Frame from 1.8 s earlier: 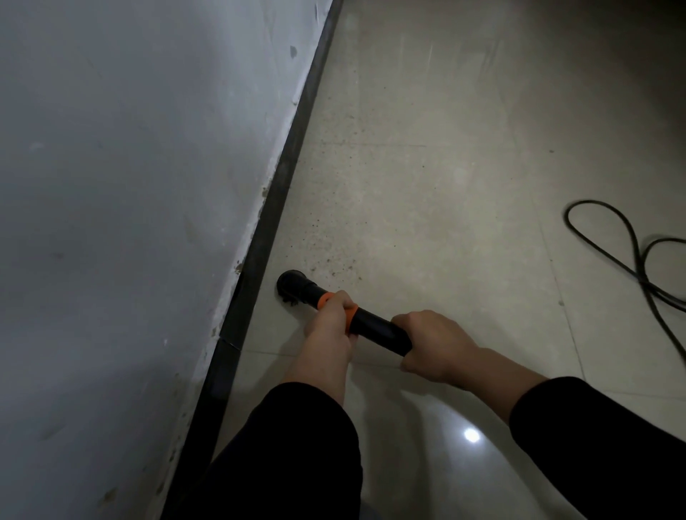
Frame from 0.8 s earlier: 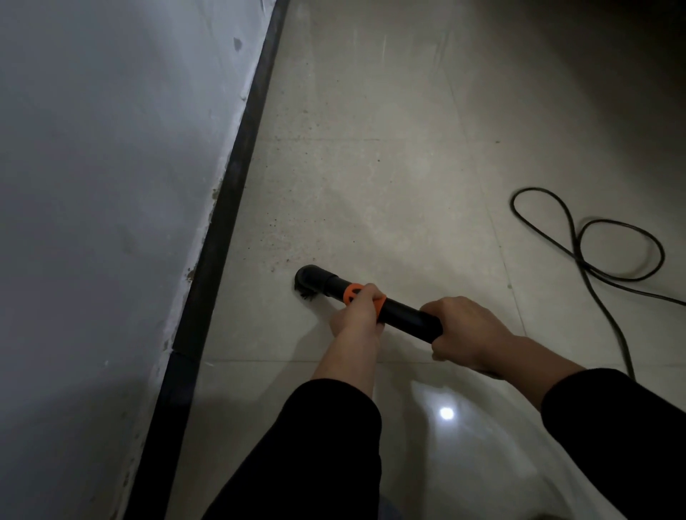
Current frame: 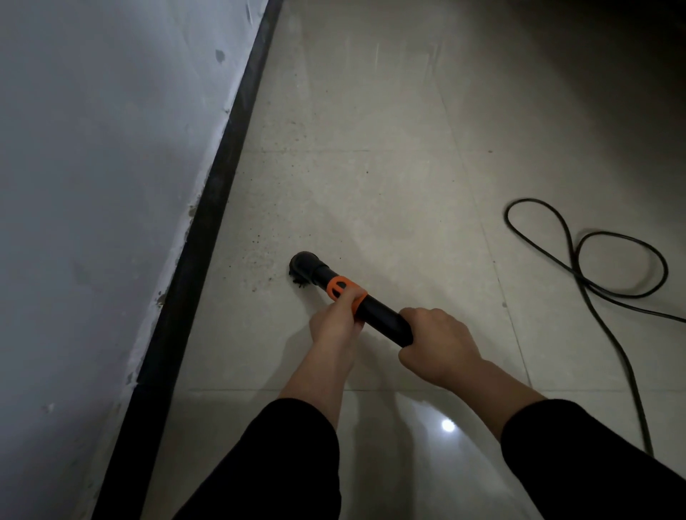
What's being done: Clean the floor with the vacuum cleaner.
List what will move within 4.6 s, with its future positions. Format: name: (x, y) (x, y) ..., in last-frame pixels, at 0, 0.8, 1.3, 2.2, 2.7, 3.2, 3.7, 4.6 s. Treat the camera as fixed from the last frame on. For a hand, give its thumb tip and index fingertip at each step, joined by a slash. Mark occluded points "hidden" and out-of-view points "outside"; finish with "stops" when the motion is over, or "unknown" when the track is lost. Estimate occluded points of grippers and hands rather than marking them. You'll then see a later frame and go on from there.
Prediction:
black and orange vacuum wand with hose: (373, 312) (412, 302) (408, 266) (370, 289) (354, 300) (329, 308) (296, 315) (279, 302)
left hand: (367, 292)/(359, 302) (402, 282)/(402, 288) (398, 246)/(388, 258) (359, 270)/(347, 278) (341, 284)/(330, 288) (315, 293)/(304, 297) (279, 298)/(272, 301) (262, 287)/(262, 286)
right hand: (410, 343)/(403, 333) (443, 336)/(440, 323) (437, 292)/(435, 286) (402, 328)/(397, 313) (394, 341)/(384, 323) (367, 345)/(357, 328) (334, 345)/(325, 332) (311, 324)/(309, 320)

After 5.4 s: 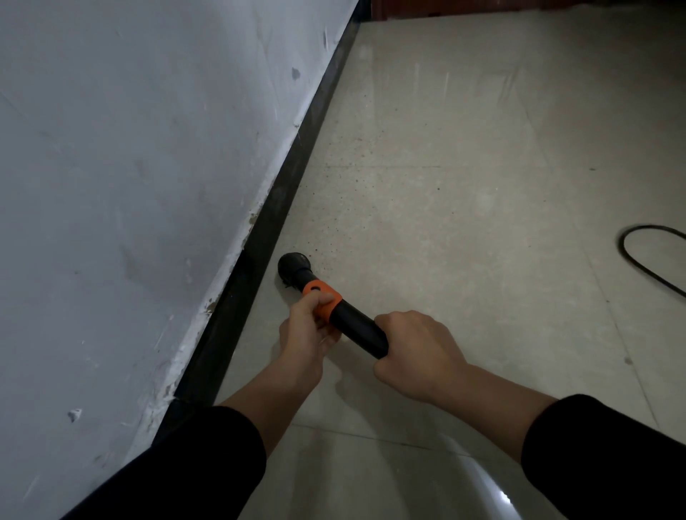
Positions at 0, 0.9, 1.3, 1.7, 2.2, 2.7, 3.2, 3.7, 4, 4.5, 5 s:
black and orange vacuum wand with hose: (349, 319) (408, 321) (401, 307) (381, 298) (351, 287) (336, 278) (347, 277) (380, 284) (394, 299) (410, 320) (435, 320)
left hand: (332, 301)/(331, 299) (390, 300)/(385, 301) (385, 285)/(378, 289) (366, 276)/(358, 280) (338, 270)/(333, 272) (323, 261)/(320, 261) (334, 260)/(331, 259) (367, 267)/(363, 266) (382, 279)/(376, 278) (395, 298)/(387, 297) (418, 296)/(409, 297)
right hand: (384, 354)/(386, 347) (449, 362)/(451, 355) (438, 344)/(439, 337) (417, 333)/(416, 326) (383, 322)/(382, 313) (365, 309)/(364, 301) (373, 306)/(372, 297) (408, 318)/(407, 308) (423, 337)/(420, 326) (447, 367)/(449, 359) (473, 368)/(478, 360)

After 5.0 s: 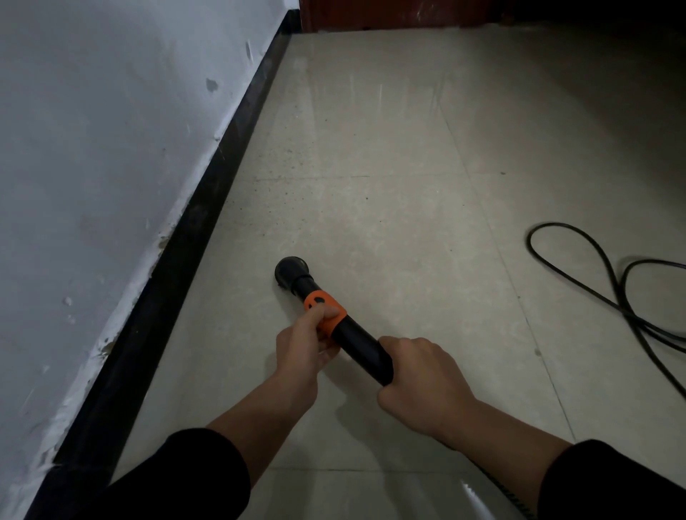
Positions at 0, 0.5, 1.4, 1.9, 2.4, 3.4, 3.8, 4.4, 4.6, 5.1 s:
black and orange vacuum wand with hose: (352, 337) (398, 329) (499, 310) (511, 298) (448, 252) (403, 227) (382, 241) (360, 254) (349, 252) (315, 242)
left hand: (336, 312)/(329, 314) (382, 303)/(373, 305) (491, 279)/(466, 282) (506, 268)/(489, 274) (442, 231)/(430, 241) (395, 208)/(388, 217) (373, 222)/(365, 232) (347, 236)/(339, 245) (337, 232)/(330, 243) (305, 226)/(299, 235)
right hand: (389, 383)/(390, 375) (427, 372)/(436, 364) (507, 342)/(530, 342) (512, 326)/(535, 320) (447, 272)/(466, 263) (400, 246)/(419, 236) (383, 261)/(401, 248) (363, 274)/(381, 262) (352, 272)/(369, 261) (318, 262)/(331, 249)

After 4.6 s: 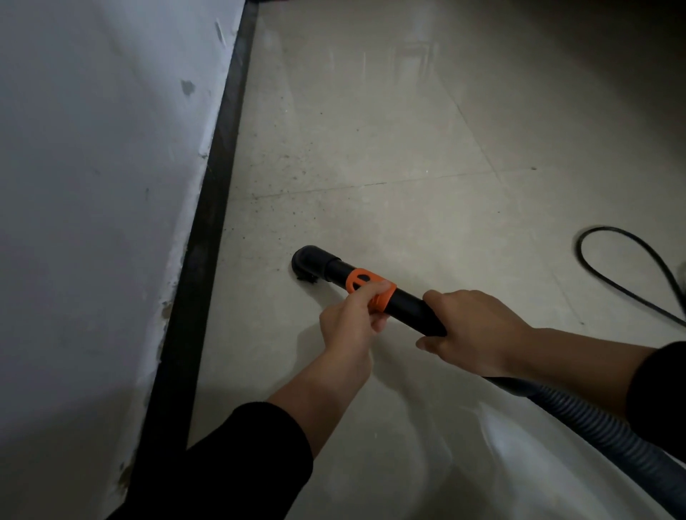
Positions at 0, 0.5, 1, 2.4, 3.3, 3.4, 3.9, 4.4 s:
black and orange vacuum wand with hose: (404, 307) (359, 295) (324, 283) (289, 262) (338, 274) (344, 276) (382, 280) (408, 269)
left hand: (388, 284)/(376, 293) (344, 276)/(336, 285) (309, 265)/(303, 275) (278, 245)/(276, 251) (324, 257)/(321, 263) (331, 258)/(327, 265) (367, 260)/(363, 268) (393, 251)/(386, 260)
right hand: (412, 332)/(433, 318) (366, 320)/(382, 304) (335, 304)/(346, 289) (299, 279)/(301, 261) (345, 292)/(349, 275) (352, 293)/(357, 278) (391, 299)/(398, 285) (418, 289)/(428, 277)

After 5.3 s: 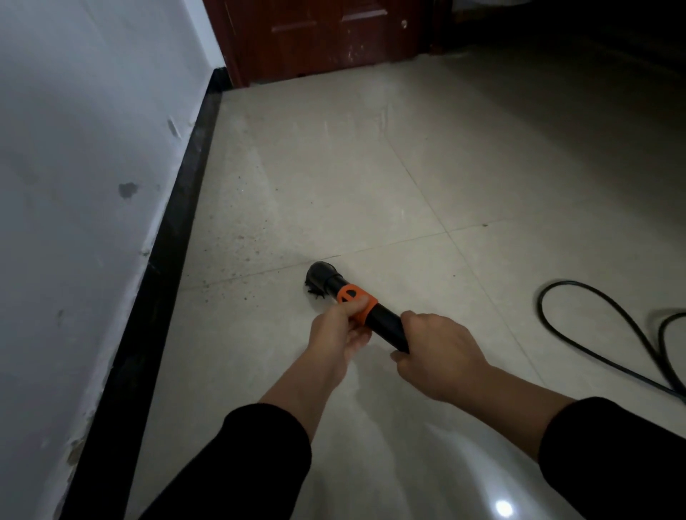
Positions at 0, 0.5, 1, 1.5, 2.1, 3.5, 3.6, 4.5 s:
black and orange vacuum wand with hose: (383, 321) (393, 298) (377, 284) (365, 289) (339, 301) (294, 317) (289, 317) (250, 325)
left hand: (370, 302)/(366, 303) (382, 280)/(379, 287) (369, 266)/(366, 275) (356, 271)/(352, 281) (326, 281)/(320, 293) (281, 298)/(275, 311) (276, 298)/(270, 311) (236, 307)/(228, 316)
right hand: (391, 338)/(399, 324) (399, 314)/(410, 306) (382, 299)/(393, 292) (369, 310)/(380, 303) (340, 323)/(352, 315) (294, 341)/(307, 332) (291, 341)/(302, 332) (253, 348)/(263, 338)

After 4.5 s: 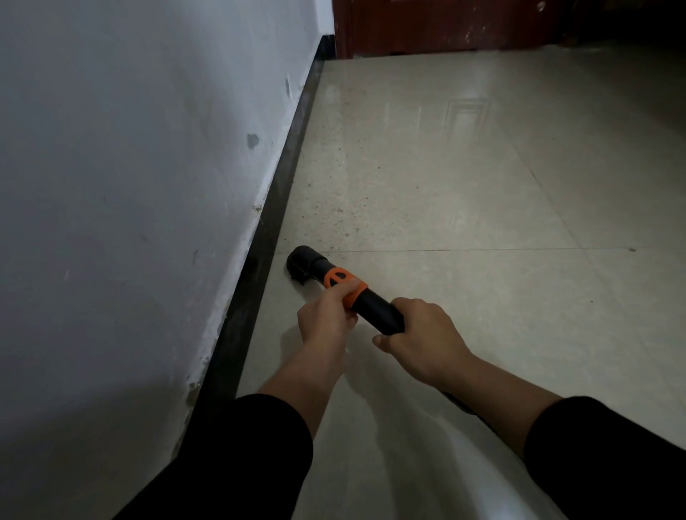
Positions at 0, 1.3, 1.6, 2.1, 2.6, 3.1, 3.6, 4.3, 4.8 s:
black and orange vacuum wand with hose: (371, 307) (391, 298) (414, 299) (451, 284) (460, 254) (500, 214) (509, 202) (479, 191) (489, 186)
left hand: (357, 284)/(346, 292) (373, 279)/(370, 281) (395, 279)/(391, 281) (431, 264)/(427, 268) (443, 234)/(436, 246) (486, 195)/(472, 217) (493, 181)/(480, 204) (464, 174)/(459, 192) (471, 169)/(463, 187)
right hand: (374, 332)/(384, 324) (397, 317)/(404, 304) (420, 317)/(428, 305) (458, 305)/(471, 298) (474, 272)/(479, 262) (519, 224)/(519, 214) (525, 213)/(529, 207) (485, 202)/(493, 196) (491, 200)/(499, 195)

